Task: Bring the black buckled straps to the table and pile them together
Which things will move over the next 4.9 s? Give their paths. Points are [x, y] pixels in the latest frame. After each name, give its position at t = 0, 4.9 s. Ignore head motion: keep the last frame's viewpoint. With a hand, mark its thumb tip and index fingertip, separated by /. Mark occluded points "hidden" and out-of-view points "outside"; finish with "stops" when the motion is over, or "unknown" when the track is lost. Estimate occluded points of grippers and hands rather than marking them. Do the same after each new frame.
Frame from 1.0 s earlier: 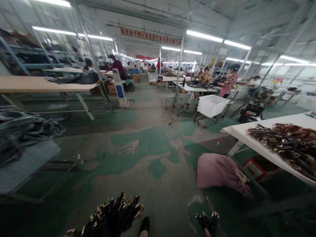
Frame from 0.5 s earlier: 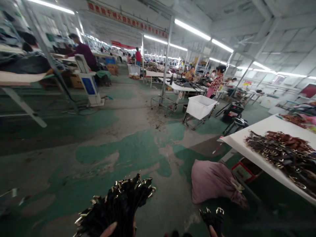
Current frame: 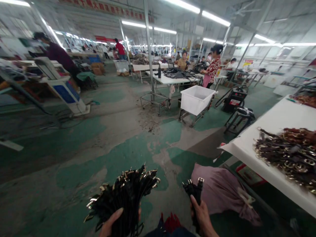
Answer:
large bunch of black buckled straps: [123, 196] [268, 90]
small bunch of black buckled straps: [195, 193] [284, 103]
left hand: [125, 208]/[134, 202] [268, 90]/[268, 94]
right hand: [192, 196]/[192, 207] [281, 102]/[281, 105]

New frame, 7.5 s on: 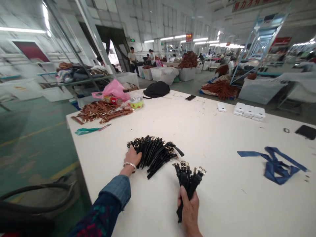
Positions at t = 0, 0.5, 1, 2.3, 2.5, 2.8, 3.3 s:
large bunch of black buckled straps: [152, 153] [158, 152] [156, 152] stops
small bunch of black buckled straps: [188, 184] [204, 183] [203, 183] [204, 184] [204, 184] [204, 183] [202, 180]
left hand: [141, 152]/[133, 146] [155, 144]/[148, 135] [185, 155]/[178, 153] [169, 154]/[164, 147] [173, 159]/[167, 150] [171, 160]/[168, 152] [190, 170]/[190, 166]
right hand: [184, 190]/[183, 200] [200, 182]/[195, 190] [199, 184]/[193, 191] [200, 183]/[194, 191] [200, 183]/[194, 190] [200, 183]/[194, 192] [198, 182]/[194, 189]

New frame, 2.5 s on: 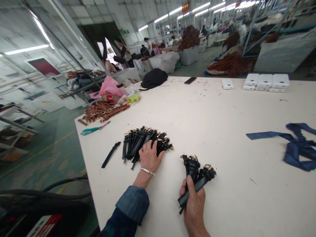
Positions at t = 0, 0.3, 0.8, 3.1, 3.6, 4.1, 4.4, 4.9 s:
small bunch of black buckled straps: [196, 177] [196, 176] [194, 173] stops
left hand: [163, 151]/[157, 141] [161, 152]/[158, 143] [182, 162]/[183, 157] unknown
right hand: [190, 176]/[184, 185] [190, 177]/[184, 186] [189, 175]/[184, 183] [186, 175]/[184, 181] [186, 175]/[184, 181] [186, 174]/[182, 179] [185, 175]/[184, 174] [185, 173]/[184, 170]

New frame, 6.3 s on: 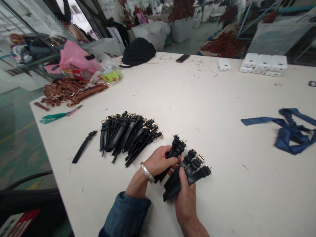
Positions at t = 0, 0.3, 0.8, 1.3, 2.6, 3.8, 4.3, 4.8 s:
small bunch of black buckled straps: [184, 167] [183, 166] [185, 166] [185, 166] [186, 164] [187, 164] [182, 156] [181, 155]
left hand: [179, 162]/[182, 160] [181, 163]/[179, 164] [180, 162]/[176, 167] [179, 157]/[173, 164] [179, 177]/[183, 164] [177, 187]/[187, 165] [176, 172]/[181, 156] [175, 171]/[179, 155]
right hand: [183, 170]/[183, 161] [181, 169]/[181, 162] [182, 167]/[178, 164] [181, 167]/[178, 164] [182, 168]/[180, 162] [180, 169]/[180, 162] [185, 167]/[177, 166] [183, 168]/[178, 166]

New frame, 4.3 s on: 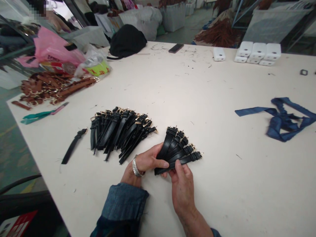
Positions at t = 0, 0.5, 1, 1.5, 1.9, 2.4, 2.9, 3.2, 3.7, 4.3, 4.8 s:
right hand: [179, 161]/[171, 161] [177, 162]/[173, 160] [175, 161]/[172, 157] [174, 162]/[170, 160] stops

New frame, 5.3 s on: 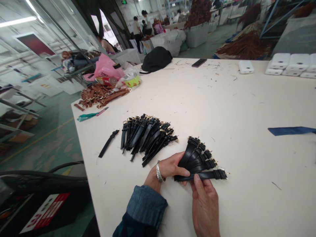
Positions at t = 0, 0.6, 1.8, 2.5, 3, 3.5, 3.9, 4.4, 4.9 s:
small bunch of black buckled straps: [198, 161] [198, 161] [199, 161] [199, 161] [199, 161] [192, 153] [153, 124] [146, 131] [147, 130]
left hand: [191, 177]/[197, 159] [191, 177]/[198, 160] [193, 175]/[198, 164] [193, 181]/[198, 174] [193, 178]/[197, 172] [188, 167]/[190, 162] [154, 137]/[151, 134] [145, 141]/[140, 134] [168, 143]/[163, 126]
right hand: [197, 175]/[194, 168] [197, 175]/[194, 168] [197, 174]/[195, 166] [197, 173]/[192, 172] [197, 174]/[190, 174] [198, 175]/[195, 166] [199, 177]/[196, 167] stops

